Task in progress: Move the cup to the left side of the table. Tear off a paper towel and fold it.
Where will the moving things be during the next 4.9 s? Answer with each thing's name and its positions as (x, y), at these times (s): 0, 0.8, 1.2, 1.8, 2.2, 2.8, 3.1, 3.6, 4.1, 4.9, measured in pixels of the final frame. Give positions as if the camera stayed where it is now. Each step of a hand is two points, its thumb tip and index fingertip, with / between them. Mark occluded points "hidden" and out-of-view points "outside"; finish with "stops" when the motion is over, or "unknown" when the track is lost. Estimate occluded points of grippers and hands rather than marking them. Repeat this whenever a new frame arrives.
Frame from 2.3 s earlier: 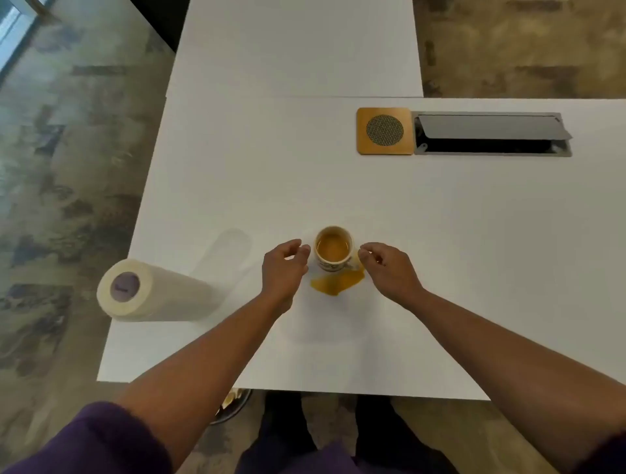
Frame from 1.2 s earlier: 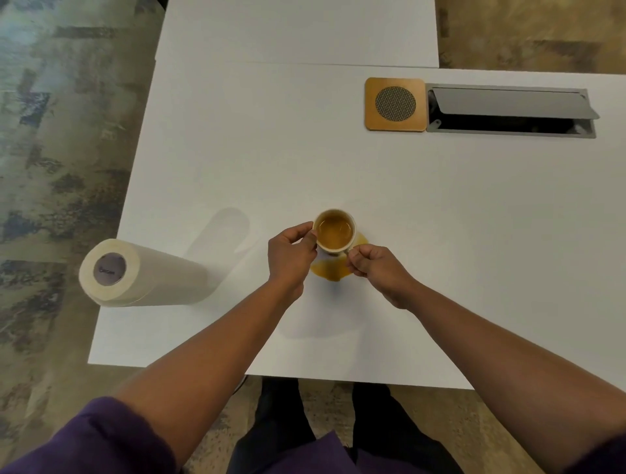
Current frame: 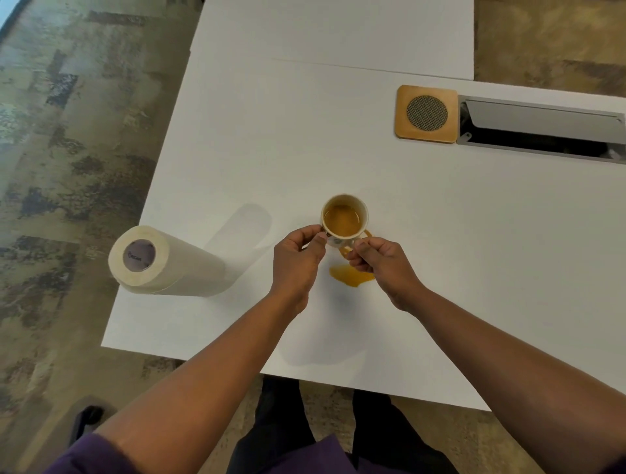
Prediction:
cream printed mug: (344, 219) (246, 149) (242, 147) (245, 156) stops
paper towel roll: (164, 264) (164, 264) (164, 264) (164, 264) (164, 264) (174, 269) (169, 267) (147, 271) (139, 277) (135, 269)
paper towel sheet: hidden hidden hidden hidden hidden hidden (193, 284) (211, 264) (224, 254) (221, 256)
left hand: (322, 235)/(320, 225) (257, 175)/(248, 161) (242, 163)/(240, 156) (262, 191)/(252, 165) (172, 237)/(187, 198) (134, 254)/(134, 217) (121, 264)/(127, 239) (101, 269)/(104, 247) (102, 273)/(111, 223) (141, 277)/(88, 237)
right hand: (356, 240)/(345, 249) (256, 164)/(251, 178) (254, 167)/(245, 174) (270, 195)/(266, 195) (238, 256)/(217, 244) (184, 297)/(186, 282) (211, 272)/(213, 274) (258, 226)/(259, 227) (278, 217)/(267, 210) (266, 221)/(261, 213)

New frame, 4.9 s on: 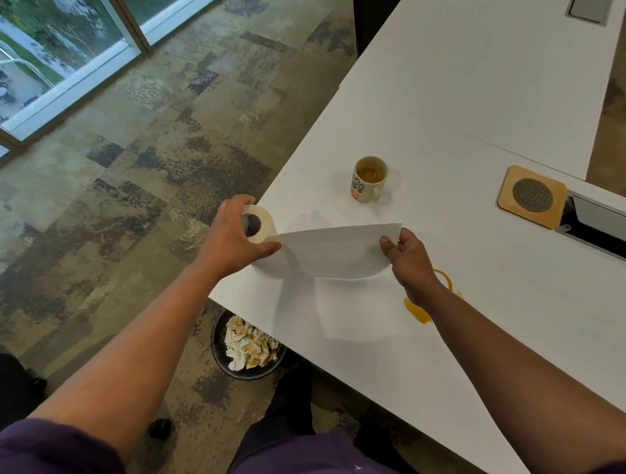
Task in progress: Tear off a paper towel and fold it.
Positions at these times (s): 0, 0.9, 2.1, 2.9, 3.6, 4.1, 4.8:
paper towel roll: (261, 237) (269, 277) (262, 269) (262, 246) (266, 245) (251, 241) (251, 241)
paper towel sheet: (335, 251) (339, 280) (344, 274) (370, 264) (385, 266) (396, 272) (419, 296)
left hand: (279, 244)/(252, 200) (283, 243)/(288, 219) (263, 223)/(272, 207) (269, 231)/(258, 205) (280, 235)/(248, 200) (362, 235)/(340, 217) (435, 273)/(431, 266)
right hand: (384, 237)/(381, 229) (392, 228)/(381, 235) (377, 269)/(373, 255) (386, 259)/(387, 248) (383, 257)/(381, 244) (404, 259)/(399, 244) (437, 273)/(429, 271)

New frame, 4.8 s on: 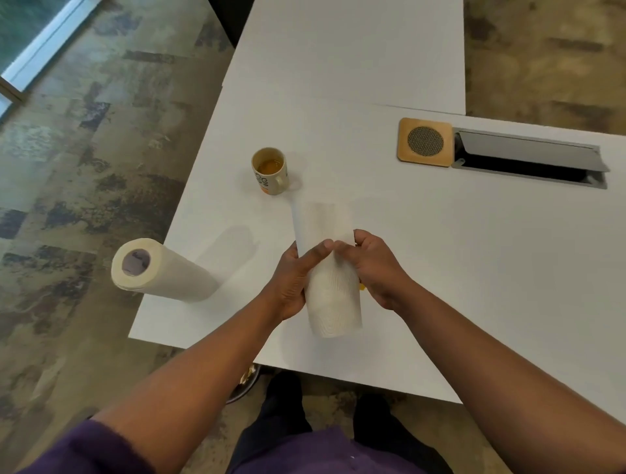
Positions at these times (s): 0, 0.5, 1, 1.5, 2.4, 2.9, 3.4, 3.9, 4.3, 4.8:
paper towel sheet: (329, 269) (333, 274) (333, 271) (334, 271) (349, 259) (350, 262) (347, 272) (351, 268) (359, 267) (370, 259)
left hand: (332, 244)/(335, 237) (337, 253)/(334, 244) (336, 250)/(335, 241) (337, 253)/(336, 242) (328, 254)/(314, 250) (329, 256)/(324, 217) (317, 244)/(315, 218) (323, 260)/(328, 251) (328, 274)/(335, 261) (343, 297)/(348, 252)
right hand: (336, 243)/(332, 243) (333, 246)/(344, 260) (336, 242)/(349, 255) (338, 245)/(350, 243) (360, 243)/(364, 252) (361, 246)/(366, 255) (355, 249)/(361, 265) (362, 249)/(367, 258) (370, 250)/(374, 259) (381, 242)/(386, 250)

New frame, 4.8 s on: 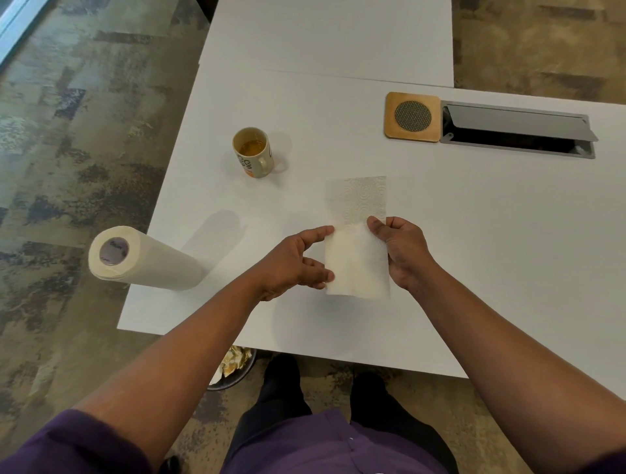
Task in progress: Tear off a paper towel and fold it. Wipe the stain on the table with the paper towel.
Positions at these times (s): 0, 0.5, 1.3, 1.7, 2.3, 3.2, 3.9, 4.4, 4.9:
paper towel sheet: (357, 237) (366, 235) (375, 264) (403, 255) (402, 225) (363, 218) (361, 244) (358, 256) (358, 256)
left hand: (330, 278)/(334, 232) (331, 285)/(343, 248) (349, 269)/(345, 265) (362, 279)/(364, 283) (351, 245)/(354, 250) (334, 221)/(352, 206) (336, 256)/(348, 234) (344, 267)/(343, 239) (350, 267)/(350, 239)
right hand: (367, 220)/(373, 228) (380, 216)/(385, 222) (390, 272)/(408, 269) (377, 248)/(395, 256) (392, 247)/(394, 234) (356, 232)/(338, 226) (361, 264)/(340, 247) (368, 265)/(374, 245) (361, 267)/(376, 241)

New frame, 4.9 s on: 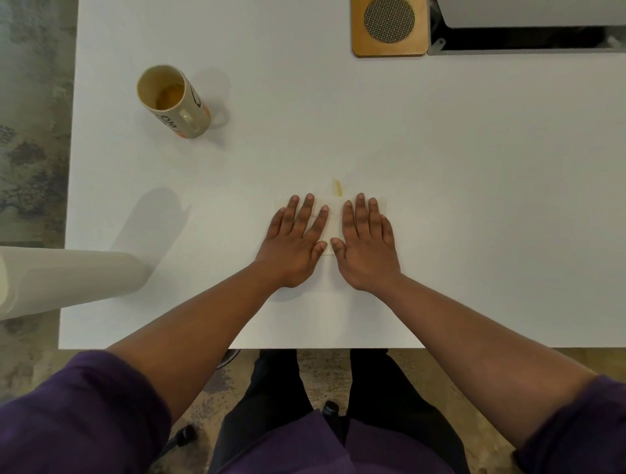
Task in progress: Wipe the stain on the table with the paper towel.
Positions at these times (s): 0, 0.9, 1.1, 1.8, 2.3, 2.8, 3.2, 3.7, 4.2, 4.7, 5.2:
paper towel sheet: (333, 226) (326, 225) (328, 225) (329, 224) (330, 220) (331, 209) (329, 206) (323, 223) (325, 206) (345, 211) (364, 181)
left hand: (324, 241)/(321, 205) (295, 236)/(296, 213) (300, 233)/(301, 208) (319, 250)/(318, 237) (317, 239)/(319, 238) (327, 221)/(322, 207) (316, 222)/(320, 209) (308, 231)/(316, 226) (306, 210)/(314, 200) (340, 226)/(339, 204) (282, 192)/(287, 181)
right hand: (337, 239)/(354, 203) (327, 232)/(361, 213) (327, 235)/(357, 213) (341, 247)/(337, 235) (339, 251)/(338, 232) (346, 219)/(336, 206) (343, 216)/(335, 206) (332, 249)/(324, 210) (344, 218)/(331, 190) (344, 196)/(336, 192) (379, 175)/(371, 154)

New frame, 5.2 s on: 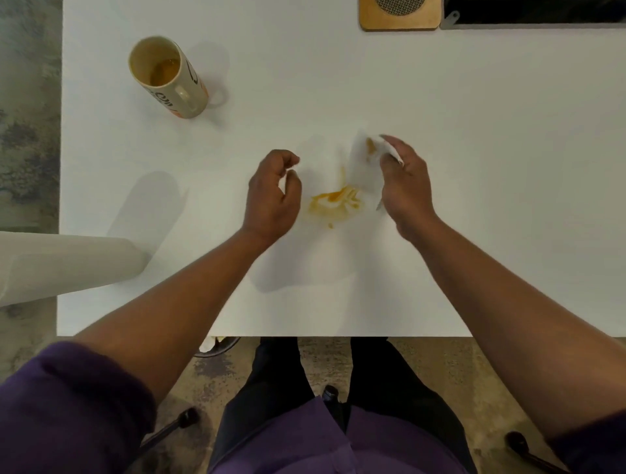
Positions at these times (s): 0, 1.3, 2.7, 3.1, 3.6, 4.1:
paper towel sheet: (372, 164) (328, 215) (364, 185) (376, 153) (366, 113) (348, 170)
left hand: (285, 175)/(290, 164) (266, 172)/(278, 151) stops
right hand: (387, 157)/(380, 136) (347, 230)/(325, 233) (360, 199)/(384, 178) (405, 155)/(391, 144) (394, 127)/(382, 121) (362, 181)/(358, 164)

